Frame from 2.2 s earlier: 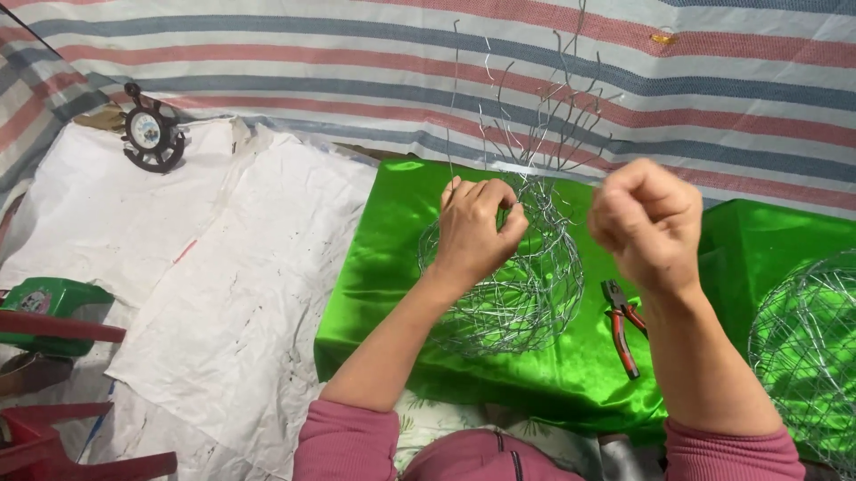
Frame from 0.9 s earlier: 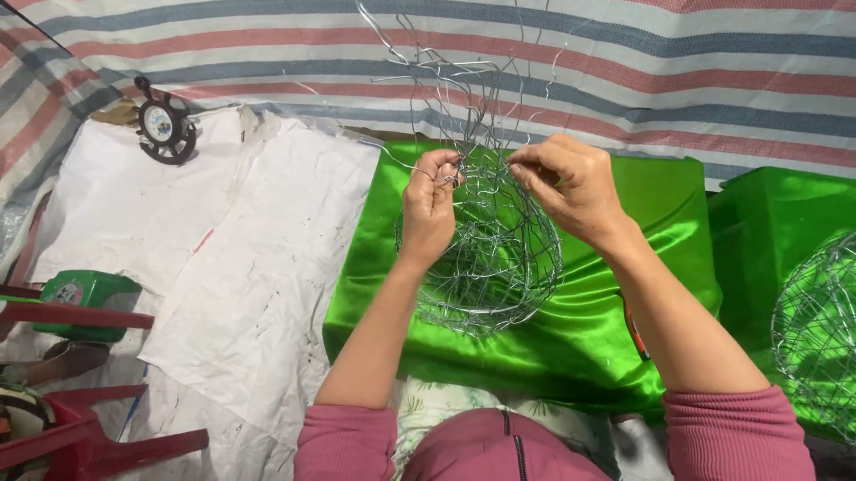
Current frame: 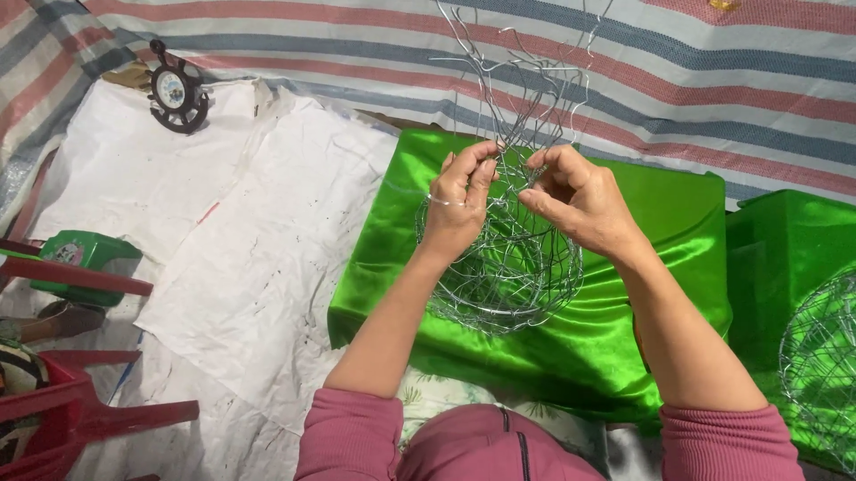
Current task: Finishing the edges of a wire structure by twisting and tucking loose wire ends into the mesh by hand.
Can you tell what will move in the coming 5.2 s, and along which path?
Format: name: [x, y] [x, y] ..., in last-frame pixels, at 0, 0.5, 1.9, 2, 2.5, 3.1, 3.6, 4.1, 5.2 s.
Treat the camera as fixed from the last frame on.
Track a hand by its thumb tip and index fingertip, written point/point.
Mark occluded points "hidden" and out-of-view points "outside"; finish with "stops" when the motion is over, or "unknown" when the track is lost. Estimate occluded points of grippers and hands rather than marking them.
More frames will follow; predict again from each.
woven wire basket with loose ends: [503, 244] [503, 251] [516, 249] [516, 249] [520, 250] [514, 251] [511, 251] [508, 254] [503, 253]
left hand: [492, 161]/[501, 146] [508, 161]/[502, 153] [476, 176]/[479, 206] [507, 172]/[497, 198] [537, 187]/[523, 170] [507, 192]/[525, 187] [483, 169]/[505, 190] [477, 111]/[509, 149] [513, 80]/[545, 135]
right hand: [526, 197]/[534, 173] [531, 196]/[533, 184] [586, 164]/[572, 178] [583, 168]/[570, 183] [563, 174]/[551, 189] [557, 174]/[547, 185] [550, 179]/[539, 193] [536, 183]/[527, 195] [528, 196]/[521, 205]

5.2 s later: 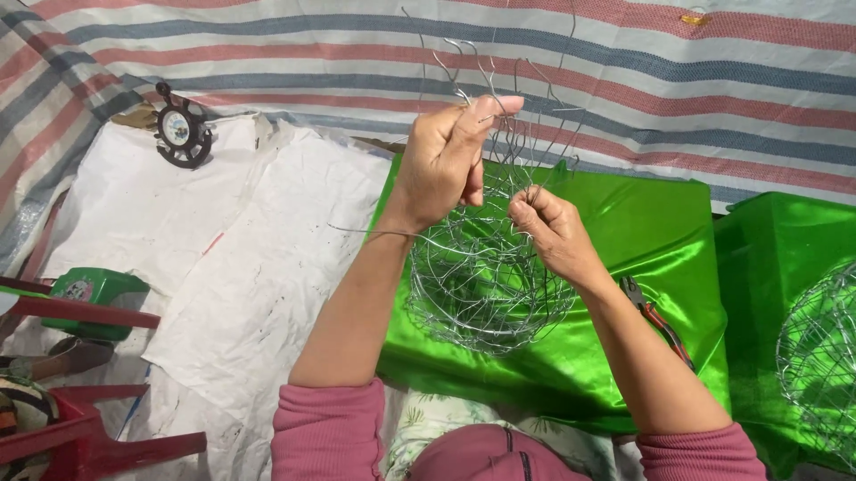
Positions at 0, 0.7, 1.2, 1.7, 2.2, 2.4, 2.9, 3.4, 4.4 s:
left hand: [482, 101]/[517, 148] [471, 209]/[480, 195] [489, 217]/[499, 209] [475, 222]/[487, 224] [496, 226]/[506, 215] [496, 223]/[506, 230] [497, 219]/[511, 197] [521, 231]/[533, 205] [534, 227]/[545, 202]
right hand: [514, 206]/[509, 215] [543, 185]/[511, 197] [523, 211]/[520, 187] [555, 187]/[547, 187] [535, 199]/[547, 179] [527, 206]/[522, 195] [529, 217]/[522, 209] [581, 197]/[574, 214] [576, 136]/[584, 133]

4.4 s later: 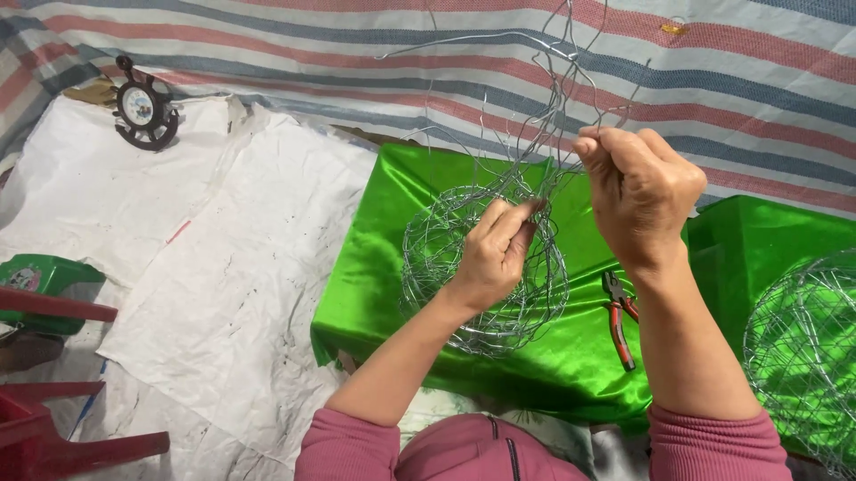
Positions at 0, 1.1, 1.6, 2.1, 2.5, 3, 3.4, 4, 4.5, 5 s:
left hand: [528, 222]/[542, 197] [498, 179]/[508, 189] [533, 198]/[500, 201] [516, 209]/[509, 203] [516, 216]/[512, 196] [525, 233]/[519, 229] [525, 224]/[524, 219] [513, 209]/[513, 200] [531, 229]/[529, 197] [547, 248]/[530, 194]
right hand: [580, 131]/[587, 128] [539, 177]/[537, 177] [517, 172]/[518, 141] [575, 174]/[562, 183] [561, 188]/[547, 161] [535, 224]/[523, 174] [563, 186]/[575, 80] [623, 179]/[545, 161] [575, 186]/[535, 155] [562, 201]/[540, 164]

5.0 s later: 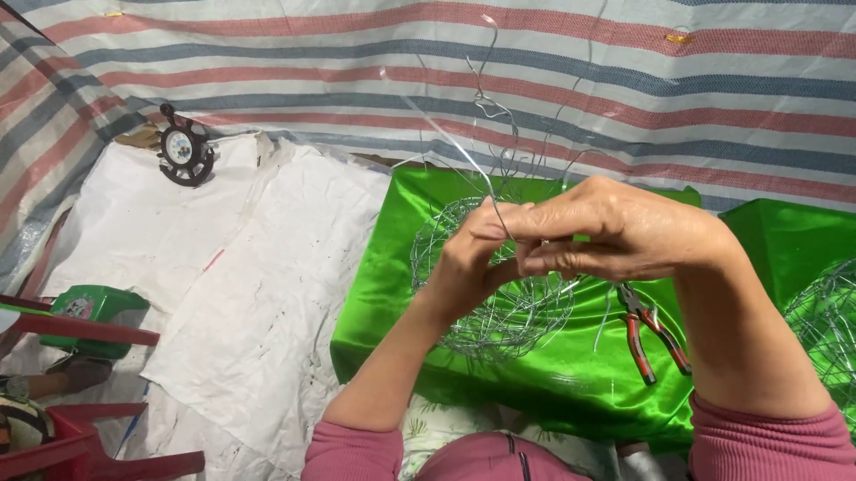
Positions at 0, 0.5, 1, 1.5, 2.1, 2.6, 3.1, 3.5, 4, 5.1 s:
woven wire basket with loose ends: [492, 274] [493, 276] [505, 275] [500, 270] [496, 269] [492, 269] [490, 266] [495, 270] [497, 227] [531, 182]
left hand: [545, 258]/[523, 208] [573, 241]/[528, 221] [513, 226]/[503, 228] [500, 210]/[484, 190] [516, 223]/[513, 200] [503, 212]/[499, 217] [480, 202]/[488, 210] [476, 208]/[479, 207] [483, 170]/[479, 174] [499, 90]/[503, 76]
right hand: [548, 213]/[526, 180] [525, 200]/[542, 175] [590, 162]/[612, 145] [643, 169]/[659, 162] [656, 117]/[666, 113] [517, 209]/[504, 188] [550, 179]/[529, 195] [583, 156]/[558, 179] [577, 130]/[557, 144] [646, 64]/[612, 83]

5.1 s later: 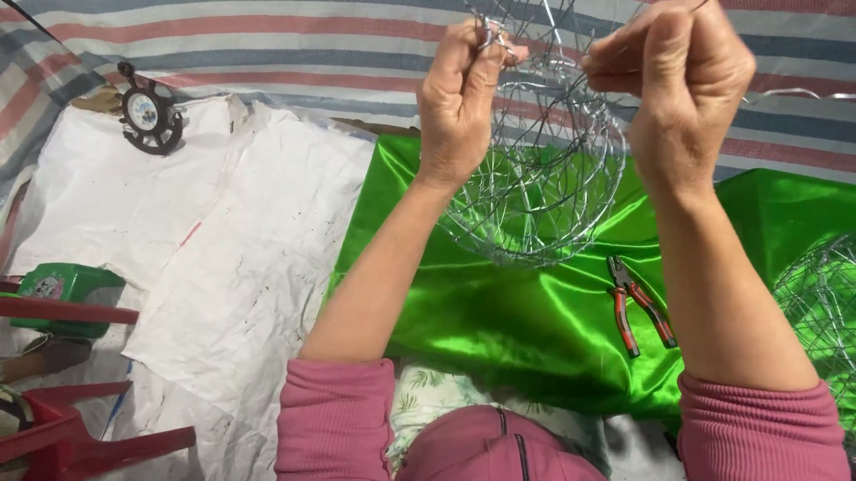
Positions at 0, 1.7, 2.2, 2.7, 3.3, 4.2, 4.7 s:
woven wire basket with loose ends: [532, 154] hidden hidden [725, 322] [536, 244] [528, 245] [513, 250]
green satin cloth: [522, 278] [535, 267] [500, 301] [510, 290] [544, 286] [525, 281] [525, 281]
left hand: [499, 51]/[504, 35] [534, 210]/[536, 180] [568, 200]/[559, 178] [432, 192]/[420, 164] [387, 219]/[375, 198] [438, 173]/[428, 148] [567, 285]/[554, 239]

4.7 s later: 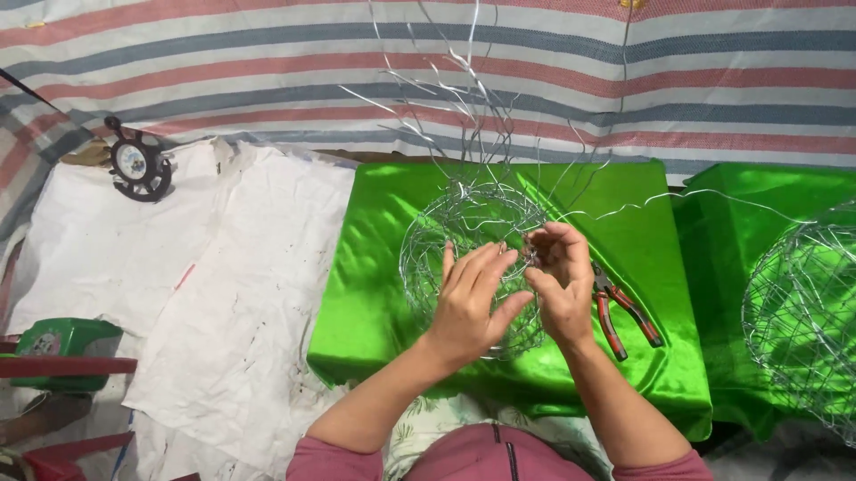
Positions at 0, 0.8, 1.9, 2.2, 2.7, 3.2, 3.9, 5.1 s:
left hand: [531, 297]/[517, 253] [499, 252]/[496, 239] [518, 246]/[505, 248] [529, 231]/[504, 242] [529, 269]/[506, 266] [518, 284]/[528, 256] [508, 273]/[512, 284] [477, 231]/[476, 211]
right hand: [524, 270]/[546, 225] [544, 250]/[538, 264] [579, 220]/[567, 213] [574, 224]/[575, 202] [572, 214]/[573, 232] [539, 246]/[541, 259] [517, 250]/[515, 257] [571, 237]/[586, 238]

